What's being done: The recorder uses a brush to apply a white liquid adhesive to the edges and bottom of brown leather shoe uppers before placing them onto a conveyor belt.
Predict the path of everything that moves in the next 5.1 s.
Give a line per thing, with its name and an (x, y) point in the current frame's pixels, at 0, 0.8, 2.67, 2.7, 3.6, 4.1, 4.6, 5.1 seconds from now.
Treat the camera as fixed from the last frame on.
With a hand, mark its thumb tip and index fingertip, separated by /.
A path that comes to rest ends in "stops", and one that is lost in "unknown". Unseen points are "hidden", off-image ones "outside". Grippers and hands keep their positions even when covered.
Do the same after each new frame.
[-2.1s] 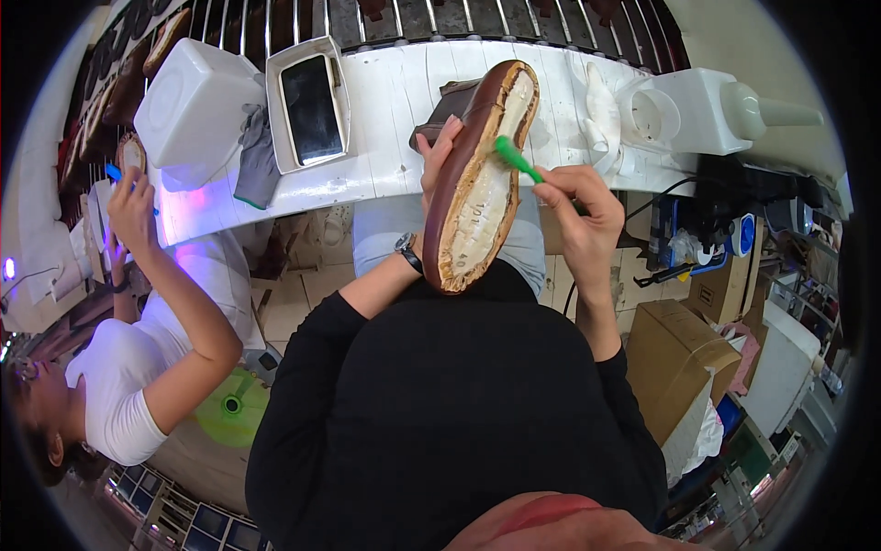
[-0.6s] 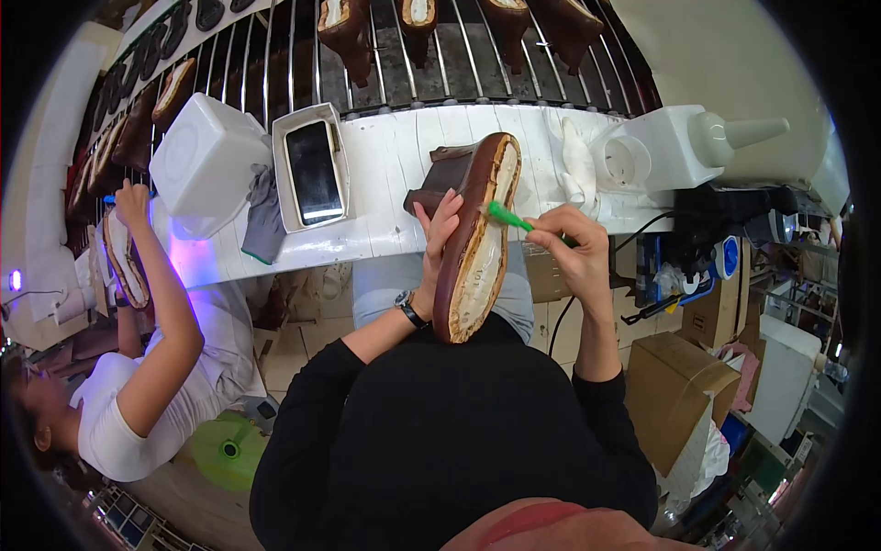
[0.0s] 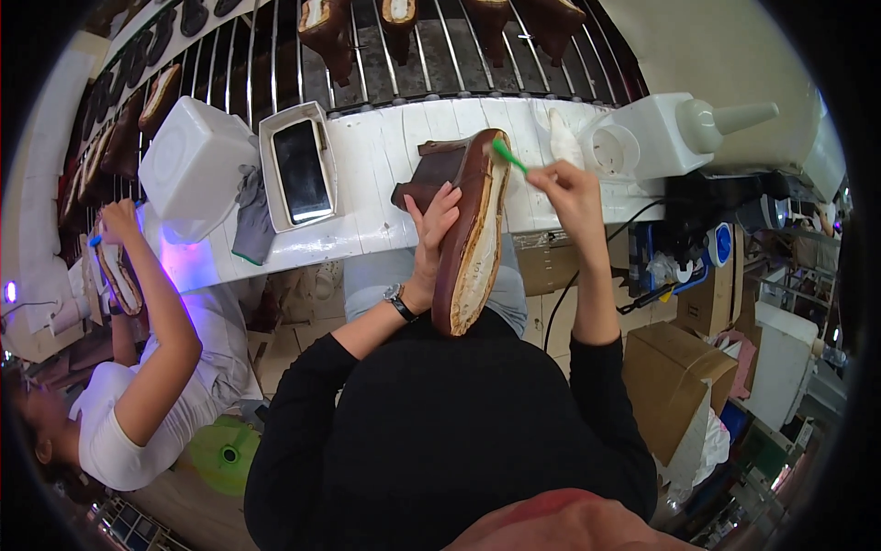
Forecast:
green toothbrush: (516, 163) (507, 264) (522, 245) (515, 256) (557, 103) (504, 179) (613, 166) (621, 182)
brown leather boot upper: (465, 227) (467, 227) (466, 239) (465, 239) (472, 157) (466, 135) (444, 201) (447, 202)
left hand: (485, 249)/(453, 214) (488, 246)/(457, 195) (489, 282)/(475, 178) (487, 285)/(475, 178) (443, 220)/(482, 172) (440, 184)/(471, 135) (446, 150)/(433, 152) (430, 259)/(449, 218)
right hand: (529, 177)/(532, 178) (517, 277)/(514, 262) (531, 258)/(532, 239) (525, 263)/(528, 244) (571, 124)/(579, 109) (533, 180)/(541, 165) (618, 181)/(624, 185) (626, 190)/(613, 185)

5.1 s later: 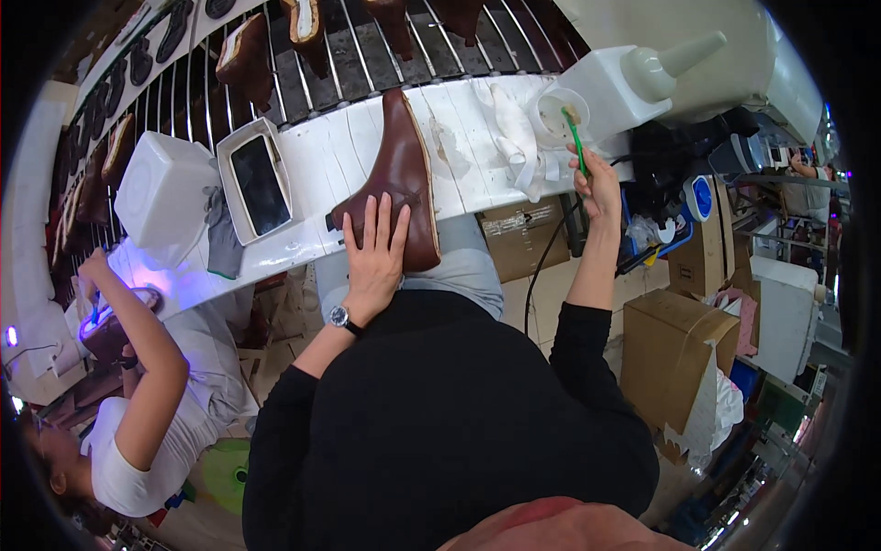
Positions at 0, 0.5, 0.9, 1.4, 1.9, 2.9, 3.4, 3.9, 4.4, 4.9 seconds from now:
green toothbrush: (577, 142) (455, 145) (429, 148) (414, 112) (411, 115) (450, 210) (449, 158) (437, 178) (436, 174) (459, 228)
left hand: (393, 248)/(402, 205) (412, 266)/(362, 212) (425, 276)/(379, 214) (438, 279)/(387, 216) unknown
right hand: (583, 150)/(569, 147) (475, 151)/(472, 153) (443, 154)/(445, 153) (427, 112)/(439, 114) (423, 117)/(434, 122) (464, 212)/(468, 206) (465, 166)/(472, 169) (458, 189)/(467, 193) (458, 177)/(461, 180) (468, 224)/(466, 214)

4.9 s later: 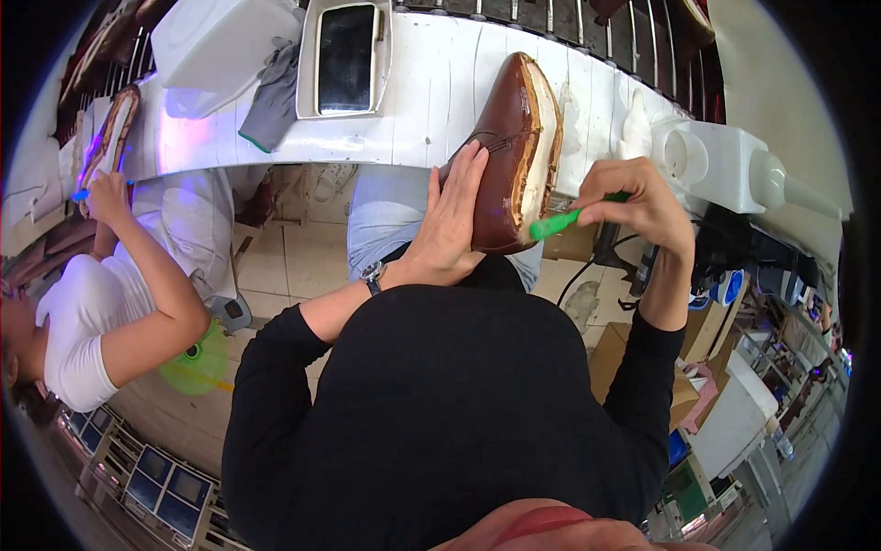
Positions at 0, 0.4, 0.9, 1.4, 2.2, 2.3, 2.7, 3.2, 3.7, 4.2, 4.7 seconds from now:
green toothbrush: (567, 219) (541, 173) (543, 162) (558, 179) (576, 24) (587, 27) (613, 21) (617, 41) (609, 50) (691, 126) (717, 183)
brown leather boot upper: (512, 154) (510, 151) (508, 150) (504, 171) (531, 46) (551, 44) (580, 26) (568, 29) (559, 28) (483, 50) hidden
left hand: (497, 237)/(481, 149) (499, 234)/(474, 141) (489, 232)/(476, 141) (480, 228)/(488, 126) (473, 61)/(516, 9) (483, 37)/(531, 1) (517, 8)/outside (516, 5)/outside (497, 2)/outside (447, 75)/(434, 3) unknown
right hand: (579, 222)/(580, 210) (561, 174)/(565, 164) (567, 158)/(572, 154) (574, 184)/(571, 159) (591, 44)/(591, 43) (601, 46)/(603, 44) (620, 44)/(622, 41) (628, 49)/(631, 44) (633, 55)/(635, 49) (690, 133)/(683, 131) (710, 194)/(704, 187)

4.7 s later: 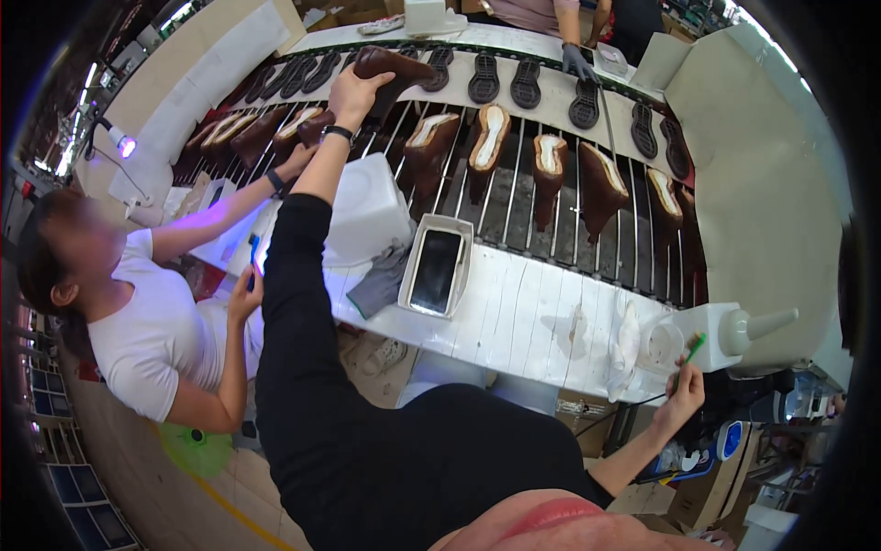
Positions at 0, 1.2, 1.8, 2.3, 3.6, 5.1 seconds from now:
green toothbrush: (691, 354) (694, 384) (667, 371) (627, 363) (610, 315) (526, 249)
brown leather boot upper: (387, 74) (360, 135) stops
brown leather boot upper: (487, 146) (480, 128) (492, 182) (522, 304) (545, 326) (545, 326)
left hand: (395, 73)/(374, 68) (482, 163)/(458, 128) (474, 164)/(432, 136) (542, 349)/(543, 303) (554, 363)/(566, 346) (549, 313)/(547, 289)
right hand: (686, 364)/(682, 361) (689, 396)/(684, 394) (664, 382)/(658, 381) (625, 374)/(619, 371) (603, 332)/(600, 316) (536, 280)/(528, 270)

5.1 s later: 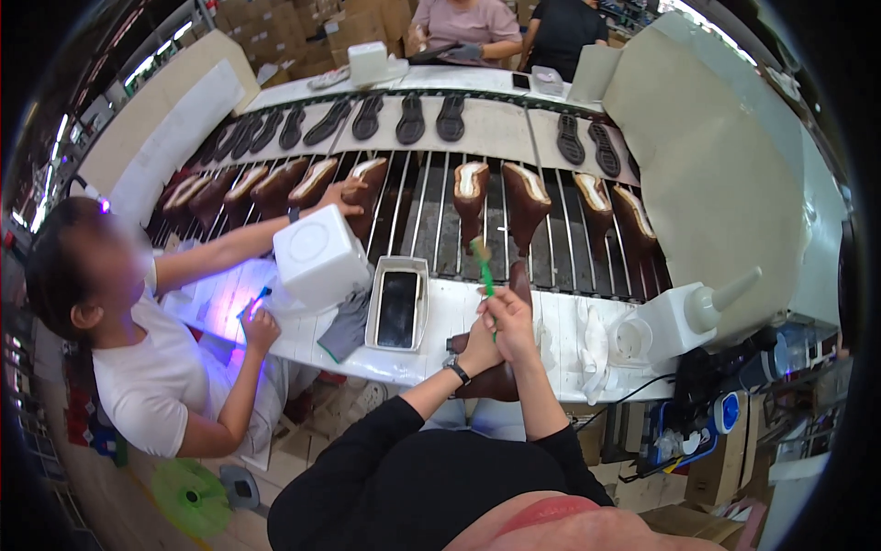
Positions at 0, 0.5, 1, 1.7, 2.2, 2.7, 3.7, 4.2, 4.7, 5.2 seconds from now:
green toothbrush: (486, 273) (510, 276) (492, 283) (478, 289) (443, 312) (445, 306) (443, 318) stops
left hand: (519, 333)/(514, 311) (517, 336)/(514, 326) (353, 312)/(359, 313) (389, 311)/(391, 298) (526, 323)/(526, 286) (535, 330)/(540, 297) unknown
right hand: (499, 300)/(490, 292) (509, 298)/(498, 285) (492, 307)/(486, 294) (483, 315)/(478, 301) (451, 343)/(444, 328) (459, 330)/(457, 313) (460, 336)/(458, 318) stops

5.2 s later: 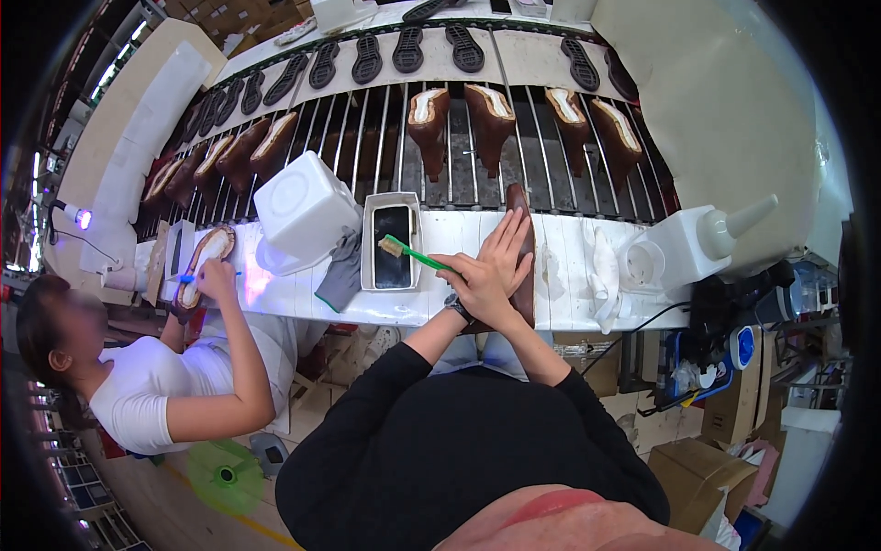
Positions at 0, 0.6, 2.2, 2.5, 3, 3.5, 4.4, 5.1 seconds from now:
green toothbrush: (417, 256) (424, 246) (469, 227) (478, 231) (479, 240) (483, 241) (483, 235) (487, 234)
right hand: (441, 272)/(434, 256) (446, 268)/(440, 252) (488, 251)/(465, 234) (493, 254)/(470, 238) (491, 252)/(466, 241) (499, 260)/(472, 245) (498, 253)/(473, 239) (500, 252)/(475, 238)

